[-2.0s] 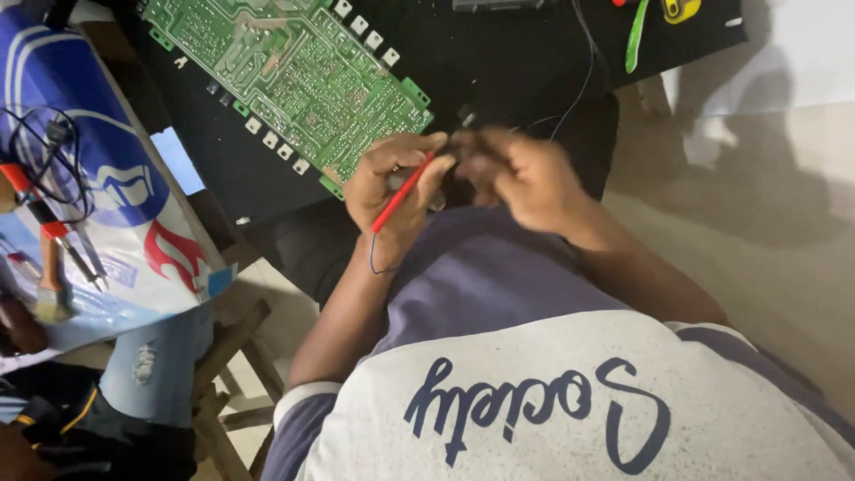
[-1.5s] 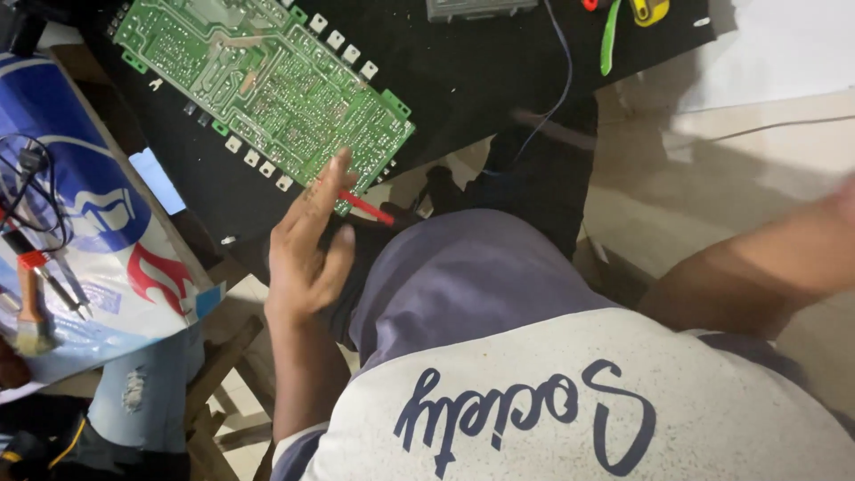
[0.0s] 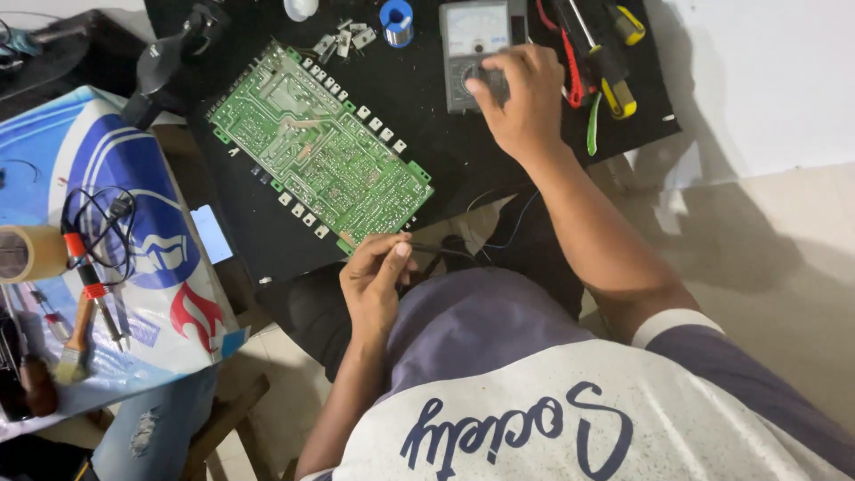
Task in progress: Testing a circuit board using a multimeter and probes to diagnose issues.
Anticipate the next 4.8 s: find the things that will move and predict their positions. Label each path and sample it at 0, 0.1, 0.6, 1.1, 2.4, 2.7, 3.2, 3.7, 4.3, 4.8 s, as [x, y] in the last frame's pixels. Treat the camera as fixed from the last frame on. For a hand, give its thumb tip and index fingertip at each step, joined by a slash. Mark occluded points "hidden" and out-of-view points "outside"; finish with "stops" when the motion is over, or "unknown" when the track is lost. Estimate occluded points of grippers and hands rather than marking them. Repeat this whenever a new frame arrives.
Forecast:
left hand: [404, 248]/[407, 243] [401, 247]/[405, 244] [413, 240]/[419, 234] [388, 242]/[394, 238] [389, 243]/[396, 238] [386, 240]/[395, 236] [388, 243]/[396, 239] [374, 263]/[380, 256] [401, 253]/[407, 249] [399, 248]/[404, 242]
right hand: [470, 84]/[486, 73] [465, 79]/[482, 79] [474, 77]/[473, 74] [479, 77]/[474, 66] [465, 70]/[487, 86] [465, 69]/[487, 85] [469, 67]/[478, 62] [485, 55]/[491, 73] [462, 71]/[486, 85] [472, 65]/[478, 71]

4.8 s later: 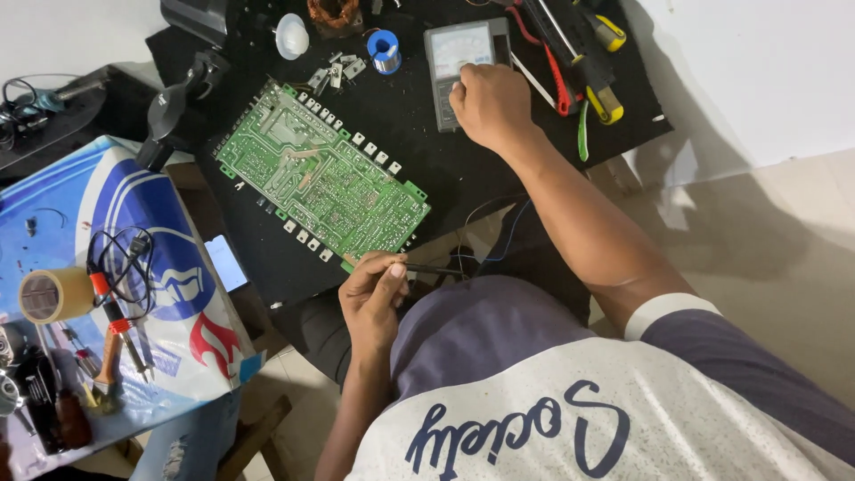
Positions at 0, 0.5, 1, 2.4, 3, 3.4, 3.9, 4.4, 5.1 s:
black multimeter probe: [432, 269] [424, 273] [427, 245] [459, 185] [457, 191] stops
left hand: [398, 266]/[403, 261] [389, 269]/[393, 262] [393, 250]/[398, 240] [407, 230]/[402, 222] [411, 232]/[409, 226] stops
right hand: [460, 84]/[466, 88] [455, 122]/[467, 127] [437, 271]/[416, 253] [440, 193]/[438, 189] [437, 199]/[437, 199] stops

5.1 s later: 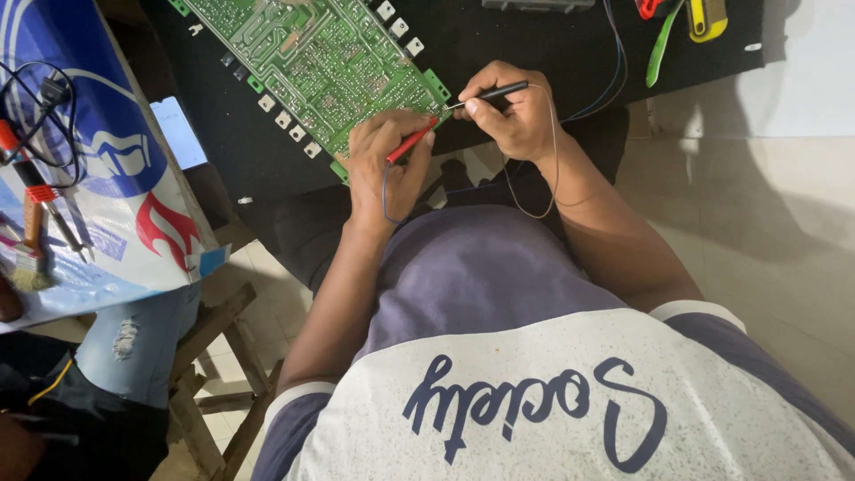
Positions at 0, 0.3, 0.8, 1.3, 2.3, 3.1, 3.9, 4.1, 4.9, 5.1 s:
red multimeter probe: [412, 140] [411, 139] [412, 137] [411, 136] [406, 134] [405, 135] [404, 133] [408, 129] [420, 118] [418, 118]
black multimeter probe: [493, 92] [494, 92] [492, 97] [491, 97] [487, 94] [495, 92] [497, 91] [505, 69] [516, 80] [519, 87]
left hand: [427, 135]/[429, 128] [428, 134]/[430, 128] [429, 131]/[429, 122] [428, 131]/[429, 122] [431, 128]/[426, 117] [427, 130]/[422, 120] [426, 128]/[420, 118] [441, 108]/[434, 97] [446, 118]/[444, 106] [445, 113]/[440, 103]
right hand: [466, 98]/[463, 98] [468, 99]/[464, 99] [465, 101]/[461, 101] [466, 101]/[462, 99] [464, 98]/[458, 97] [463, 96]/[462, 97] [466, 102]/[460, 101] [456, 92]/[449, 89] [486, 94]/[480, 82] [486, 98]/[480, 88]

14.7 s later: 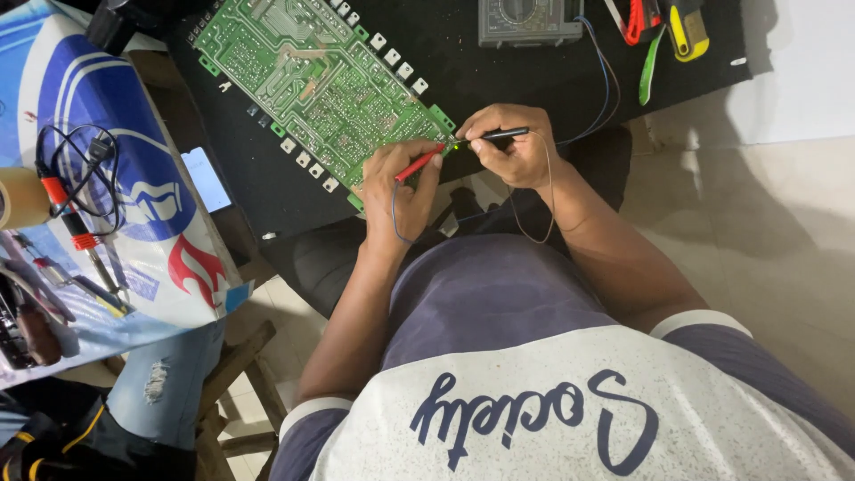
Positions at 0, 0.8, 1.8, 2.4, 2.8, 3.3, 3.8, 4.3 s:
red multimeter probe: [419, 162] [421, 162] [418, 165] [417, 164] [418, 183] [436, 193] [447, 177] [502, 132]
black multimeter probe: [497, 134] [500, 132] [498, 135] [500, 134] [478, 183] [472, 231] [469, 221] hidden
left hand: [441, 156]/[435, 149] [441, 157]/[435, 148] [440, 157]/[433, 151] [438, 157]/[431, 151] [440, 174]/[436, 155] [455, 186]/[450, 166] [454, 182]/[442, 156] [275, 160]/[273, 140]
right hand: [470, 138]/[469, 138] [470, 136]/[470, 138] [470, 139]/[469, 141] [471, 138]/[473, 138] [456, 188]/[457, 178] [447, 195]/[456, 161] [437, 183]/[433, 164] [476, 139]/[473, 119]

